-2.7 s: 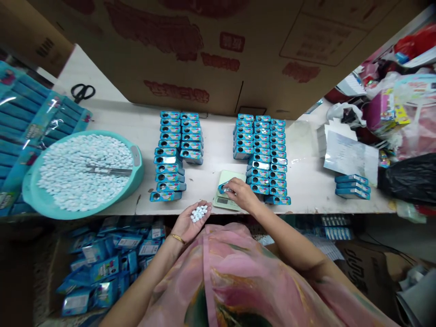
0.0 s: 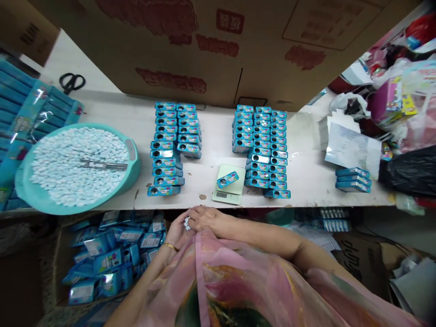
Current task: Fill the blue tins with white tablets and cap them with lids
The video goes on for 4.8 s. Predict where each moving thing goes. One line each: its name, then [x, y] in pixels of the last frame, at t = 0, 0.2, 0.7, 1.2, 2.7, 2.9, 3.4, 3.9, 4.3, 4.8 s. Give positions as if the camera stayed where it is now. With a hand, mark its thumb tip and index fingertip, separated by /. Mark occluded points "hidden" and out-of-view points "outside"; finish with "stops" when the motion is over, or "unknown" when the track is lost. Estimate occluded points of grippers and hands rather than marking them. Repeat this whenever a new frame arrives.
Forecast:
handful of white tablets: [187, 223] [188, 222] [203, 199] [191, 207] [207, 202] [205, 201] [190, 210] [183, 213] [193, 209] [203, 206]
left hand: [192, 212]/[198, 206] [194, 211]/[201, 204] [203, 192]/[207, 188] [191, 201]/[194, 195] [211, 194]/[214, 187] [208, 194]/[212, 187] [193, 203]/[197, 194] [184, 205]/[188, 197] [194, 202]/[199, 193] [204, 196]/[209, 192]
right hand: [195, 226]/[191, 226] [195, 224]/[193, 226] [219, 190]/[214, 187] [232, 177]/[226, 176] [217, 198]/[213, 198] [221, 188]/[218, 188] [235, 175]/[230, 174] [237, 180]/[233, 169] [216, 193]/[210, 187] [210, 204]/[205, 200]

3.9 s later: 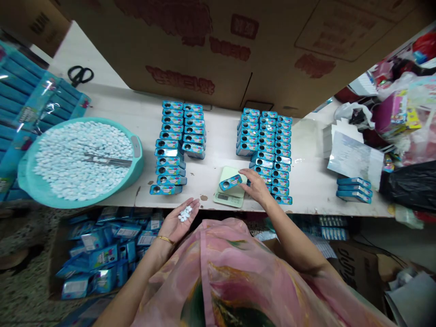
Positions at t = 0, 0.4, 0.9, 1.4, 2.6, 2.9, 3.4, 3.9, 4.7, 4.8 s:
blue tin: [230, 183] [230, 183] [230, 183] [230, 183] [191, 154] stops
blue tin: [247, 147] [247, 147] [247, 147] [247, 147] [247, 147] [244, 147] [223, 183] [231, 184] stops
handful of white tablets: [185, 213] [195, 210] [205, 208] [194, 204] [160, 219] [165, 220] [180, 215] [183, 224] [202, 204] [201, 205]
left hand: [187, 205]/[190, 198] [196, 203]/[202, 194] [207, 198]/[212, 194] [196, 195]/[202, 189] [159, 212]/[163, 202] [166, 212]/[170, 202] [180, 207]/[185, 197] [186, 209]/[195, 202] [205, 196]/[210, 192] [204, 196]/[210, 192]
right hand: [240, 183]/[238, 172] [219, 196]/[214, 189] [213, 206]/[208, 202] [238, 179]/[233, 177] [203, 159]/[197, 152] [245, 150]/[244, 148] [228, 189]/[225, 189] [188, 223]/[187, 222] [220, 193]/[214, 192] [224, 190]/[219, 188]

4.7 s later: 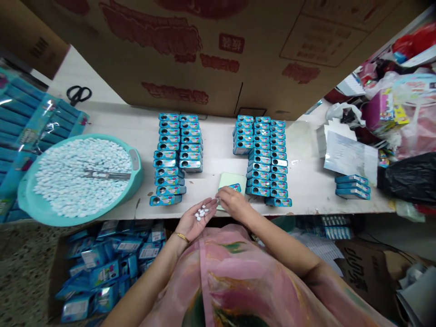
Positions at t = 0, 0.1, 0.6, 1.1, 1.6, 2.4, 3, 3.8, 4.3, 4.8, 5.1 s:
blue tin: [232, 188] [232, 188] [232, 188] [232, 188] [232, 188] [232, 188] [232, 188] [232, 188] [224, 189] [189, 172] [189, 172]
blue tin: [243, 145] [243, 145] [243, 145] [243, 145] [243, 145] [243, 145] [243, 145] [243, 145] [243, 145] [243, 145] [237, 153]
handful of white tablets: [202, 213] [201, 213] [196, 224] [193, 232] [194, 223] [197, 218] [189, 222] [180, 226] hidden hidden hidden
left hand: [204, 204]/[210, 199] [204, 204]/[209, 199] [195, 213]/[203, 206] [195, 218]/[202, 215] [196, 211]/[205, 206] [199, 210]/[204, 204] [212, 213]/[214, 196] [182, 222]/[182, 215] [174, 228]/[174, 217] [169, 231]/[169, 220] [176, 229]/[175, 219]
right hand: [219, 200]/[213, 199] [223, 197]/[218, 195] [209, 217]/[206, 212] [199, 230]/[196, 228] [227, 192]/[221, 190] [232, 189]/[229, 182] [211, 214]/[205, 214] [246, 187]/[242, 182] [229, 193]/[225, 183] [221, 163]/[218, 159] [239, 155]/[239, 157]

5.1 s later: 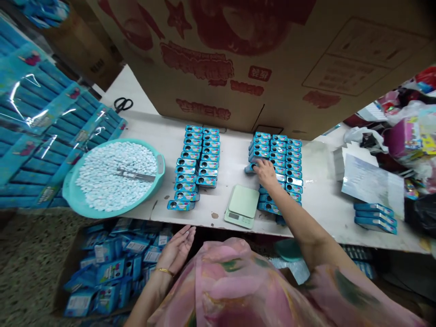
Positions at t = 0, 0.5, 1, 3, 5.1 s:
blue tin: [253, 167] [244, 203] stops
handful of white tablets: hidden hidden hidden [138, 203] [207, 237]
left hand: [189, 235]/[189, 225] [202, 224]/[210, 219] [203, 229]/[213, 224] [137, 194]/[138, 199] [210, 226]/[216, 221]
right hand: [255, 170]/[254, 172] [222, 225]/[220, 222] [211, 240]/[210, 242] [208, 239]/[204, 235] [219, 240]/[215, 240]

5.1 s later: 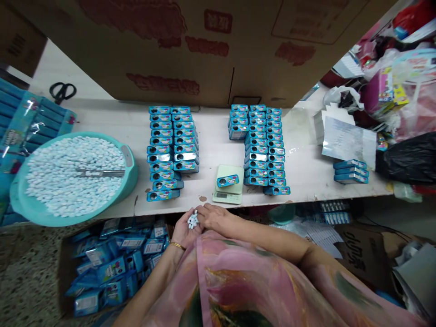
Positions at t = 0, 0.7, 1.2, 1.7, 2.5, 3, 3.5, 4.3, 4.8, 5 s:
blue tin: [228, 181] [228, 181] [228, 181] [228, 181] [228, 181] [228, 181] [209, 179] [186, 174] stops
blue tin: [238, 129] [238, 129] [238, 129] [238, 129] [238, 129] [238, 129] [238, 129] [234, 127] [220, 174] [223, 178]
handful of white tablets: [193, 220] [197, 208] hidden hidden [196, 219] [196, 217] [186, 220] [177, 219] [185, 215] [186, 218]
left hand: [195, 209]/[201, 203] [196, 199]/[200, 194] unknown
right hand: [205, 221]/[201, 221] [225, 182]/[221, 181] unknown

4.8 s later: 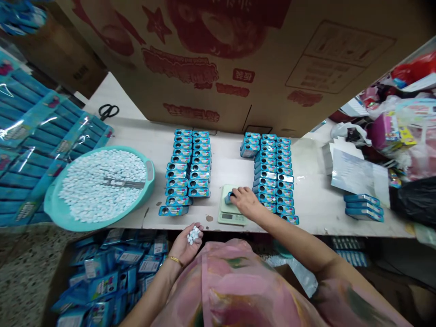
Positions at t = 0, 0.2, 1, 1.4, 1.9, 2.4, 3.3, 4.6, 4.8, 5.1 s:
handful of white tablets: [194, 234] [194, 238] [199, 242] [201, 241] [213, 221] [206, 230] [201, 242] [206, 230] [205, 236] [203, 246]
left hand: [196, 226]/[198, 225] [197, 229]/[199, 228] [205, 229]/[211, 224] [206, 229]/[210, 226] [214, 213]/[217, 210] [208, 222]/[212, 218] [205, 231]/[209, 227] [207, 221]/[211, 216] [207, 225]/[212, 222] [207, 233]/[210, 231]

